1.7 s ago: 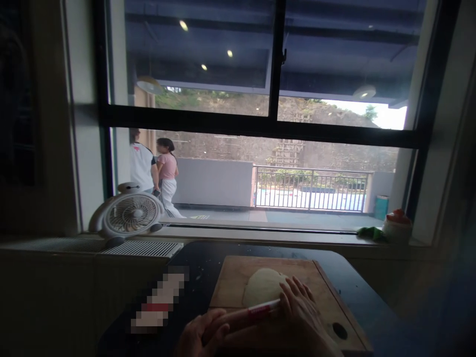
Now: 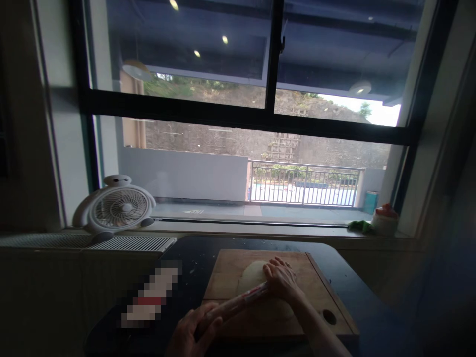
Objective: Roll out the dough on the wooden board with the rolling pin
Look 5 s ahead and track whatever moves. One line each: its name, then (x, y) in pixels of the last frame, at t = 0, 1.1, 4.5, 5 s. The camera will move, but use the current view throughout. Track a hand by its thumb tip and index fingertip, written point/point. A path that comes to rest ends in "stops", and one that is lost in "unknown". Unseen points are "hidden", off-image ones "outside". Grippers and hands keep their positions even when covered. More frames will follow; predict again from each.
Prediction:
wooden rolling pin with red label: (238, 303) (247, 304) (244, 296) (264, 281)
right hand: (267, 265)/(264, 272) (281, 291)/(277, 275) (257, 259)/(259, 260) (299, 296)/(290, 285)

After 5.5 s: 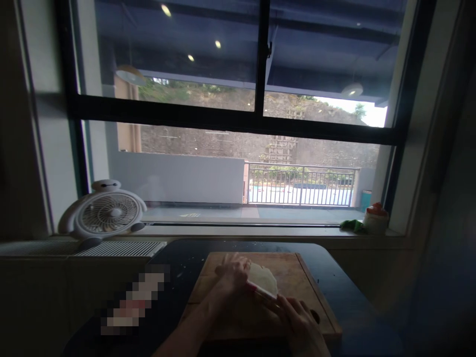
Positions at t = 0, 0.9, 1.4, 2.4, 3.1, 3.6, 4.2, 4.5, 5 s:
wooden rolling pin with red label: (262, 293) (257, 296) (260, 293) (263, 294) (252, 303) (263, 297) (255, 302) (263, 295) (253, 309)
left hand: (249, 261)/(248, 264) (250, 269)/(249, 271) (257, 264)/(252, 267) (257, 260)/(253, 263) (237, 276)/(237, 270) (255, 262)/(251, 258) (238, 273)/(239, 269) unknown
right hand: (283, 311)/(275, 296) (282, 326)/(278, 304) (283, 320)/(277, 302) (284, 319)/(281, 303) (278, 328)/(274, 311) (284, 323)/(282, 305) (278, 326)/(276, 310) (287, 315)/(284, 306) (277, 334)/(273, 315)

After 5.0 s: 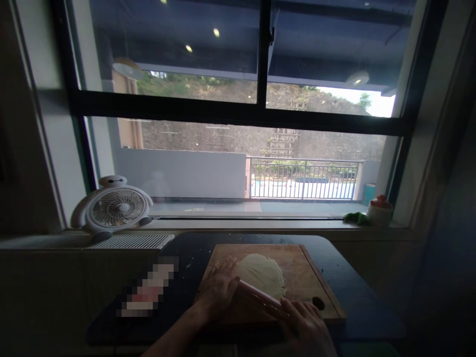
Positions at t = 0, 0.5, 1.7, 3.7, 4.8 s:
wooden rolling pin with red label: (260, 297) (273, 283) (270, 276) (260, 274) (261, 280)
left hand: (239, 277)/(241, 263) (264, 247)/(260, 249) (261, 257)/(259, 249) (246, 253)/(243, 248) (246, 264)/(244, 258)
right hand: (284, 318)/(281, 301) (293, 302)/(290, 290) (295, 290)/(291, 280) (290, 265)/(288, 272) (282, 266)/(282, 273)

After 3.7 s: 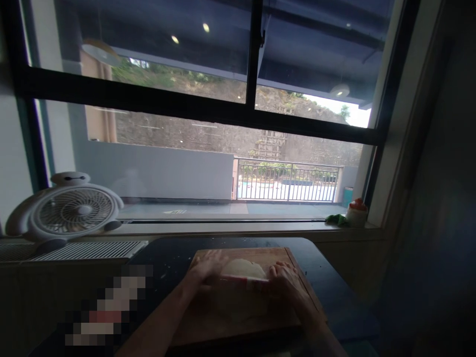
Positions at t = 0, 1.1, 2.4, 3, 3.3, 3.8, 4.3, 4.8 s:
wooden rolling pin with red label: (244, 283) (245, 289) (242, 307) (241, 279) (238, 287) (218, 294) (222, 297) (211, 292)
left hand: (229, 261)/(226, 255) (229, 273)/(227, 266) (223, 304)/(222, 285) (226, 260)/(223, 265) (224, 279)/(222, 283) (202, 318)/(202, 301) (205, 322)/(208, 301) (197, 317)/(196, 303)
right hand: (275, 271)/(273, 278) (267, 273)/(266, 280) (272, 303)/(265, 290) (260, 255)/(260, 263) (258, 267)/(255, 272) (230, 256)/(231, 262) (242, 270)/(240, 275) (224, 254)/(225, 259)

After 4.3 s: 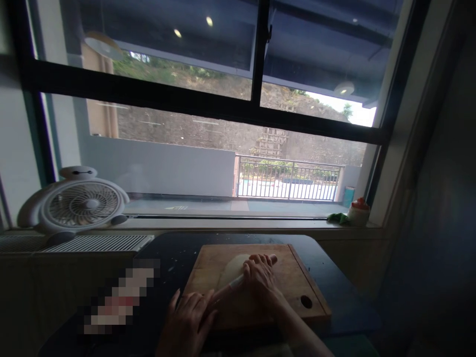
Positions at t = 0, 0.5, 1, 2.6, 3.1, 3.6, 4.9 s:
wooden rolling pin with red label: (229, 290) (218, 284) (225, 289) (211, 284) (222, 287) (209, 285) (214, 283)
left hand: (214, 313)/(216, 293) (206, 307)/(204, 295) (214, 312)/(213, 295) (194, 308)/(193, 294) (200, 309)/(200, 292) (196, 308)/(193, 298) (194, 306)/(195, 289)
right hand: (248, 264)/(246, 269) (230, 249)/(230, 253) (242, 264)/(240, 268) (224, 250)/(225, 256) (240, 273)/(242, 259) (219, 251)/(222, 256) unknown

